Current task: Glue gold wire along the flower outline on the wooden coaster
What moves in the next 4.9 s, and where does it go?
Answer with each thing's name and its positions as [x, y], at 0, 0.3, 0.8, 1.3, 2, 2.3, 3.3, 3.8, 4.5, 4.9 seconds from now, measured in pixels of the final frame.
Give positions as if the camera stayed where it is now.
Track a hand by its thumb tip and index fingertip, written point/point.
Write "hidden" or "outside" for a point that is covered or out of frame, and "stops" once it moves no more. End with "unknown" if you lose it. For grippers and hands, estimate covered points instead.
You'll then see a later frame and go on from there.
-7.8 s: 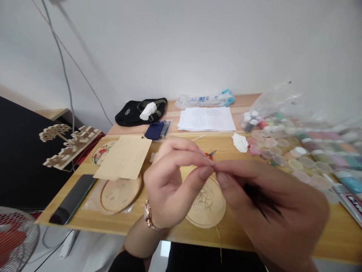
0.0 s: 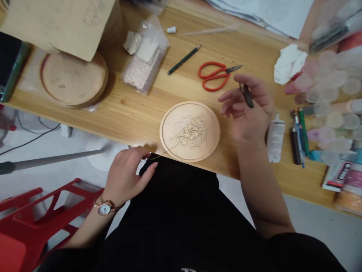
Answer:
black tweezers: [247, 94] [260, 89] [269, 100] [269, 101] [278, 102] [282, 101] [252, 113] [248, 114] [194, 142] [192, 141]
long gold wire: [154, 157] [151, 154] [178, 160] [171, 176] [205, 112] [181, 96] [68, 128] [61, 118] [94, 109] [99, 111]
left hand: [155, 163]/[150, 158] [150, 163]/[147, 155] [140, 155]/[139, 146] [143, 166]/[147, 161] [216, 82]/[235, 95] [206, 50]/[224, 52] [191, 148]/[185, 145] [187, 145]/[183, 140] [177, 155]/[178, 145] [181, 155]/[180, 140]
right hand: [237, 95]/[238, 80] [246, 78]/[248, 83] [263, 72]/[242, 87] [262, 76]/[239, 89] [273, 75]/[248, 87] [277, 72]/[250, 86] [228, 91]/[222, 99] [226, 92]/[220, 101] [183, 142]/[181, 137] [184, 141]/[181, 140]

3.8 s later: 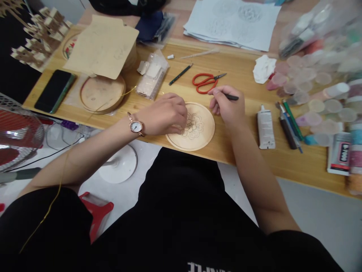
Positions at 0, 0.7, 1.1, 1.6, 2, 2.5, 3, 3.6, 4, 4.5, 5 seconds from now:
black tweezers: [226, 96] [193, 126] [193, 128] [195, 127] [196, 122] [197, 123] [196, 124] [225, 110] stops
white B-7000 glue tube: [266, 128] [266, 128] [266, 128] [266, 128] [266, 128] [266, 128] [266, 128] [266, 128] [262, 126] [264, 134] [248, 134]
long gold wire: [99, 108] [118, 105] [120, 109] [125, 97] [121, 98] [121, 102] [123, 103] [117, 115] [117, 115] [168, 151] [168, 152]
left hand: [186, 132]/[183, 130] [178, 142]/[179, 133] [183, 144]/[181, 130] [183, 143]/[181, 131] [183, 143]/[182, 131] [182, 141]/[182, 129] [184, 142]/[183, 130] [183, 146]/[178, 119] [185, 154]/[180, 119] [179, 135]/[175, 121] [181, 135]/[175, 123]
right hand: [213, 89]/[209, 95] [184, 131]/[182, 128] [184, 131]/[182, 131] [187, 130]/[186, 132] [186, 125]/[186, 127] [186, 125]/[187, 128] [186, 126]/[186, 128] [228, 110]/[219, 104] [254, 126]/[267, 108] [278, 126]/[277, 106] [219, 141]/[220, 126]

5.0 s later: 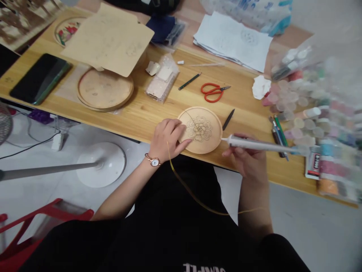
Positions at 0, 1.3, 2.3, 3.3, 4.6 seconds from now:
white B-7000 glue tube: [263, 146] [215, 126] [216, 127] stops
left hand: [192, 141]/[186, 129] [191, 145]/[191, 133] stops
right hand: [234, 150]/[233, 136] [205, 138]/[209, 133] [205, 138]/[208, 135] stops

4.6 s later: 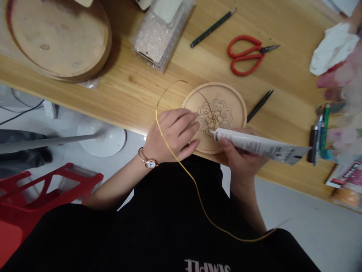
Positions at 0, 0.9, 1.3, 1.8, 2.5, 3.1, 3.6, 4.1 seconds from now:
white B-7000 glue tube: [260, 147] [261, 146] [257, 143] [263, 145] [265, 144] [266, 144] stops
left hand: [199, 142]/[201, 127] [161, 171]/[162, 168] [139, 151]/[139, 145] [183, 129]/[189, 120] [184, 118]/[189, 114] [185, 118]/[189, 115] [184, 120]/[189, 114] [168, 141]/[171, 134]
right hand: [219, 139]/[226, 133] [222, 137]/[228, 132] [221, 137]/[229, 132] [223, 137]/[231, 134] [222, 137]/[232, 131] [224, 137]/[233, 133] stops

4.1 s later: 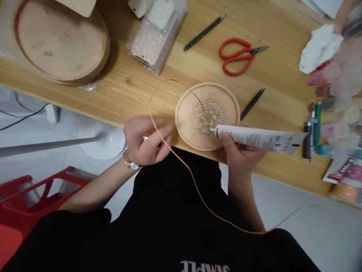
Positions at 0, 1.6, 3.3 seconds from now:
white B-7000 glue tube: [259, 139] [256, 140] [307, 134]
left hand: [165, 139]/[167, 132] [132, 158]/[131, 154] [111, 146]/[102, 144]
right hand: [220, 134]/[227, 131] [218, 134]/[228, 130] [293, 130]/[306, 107]

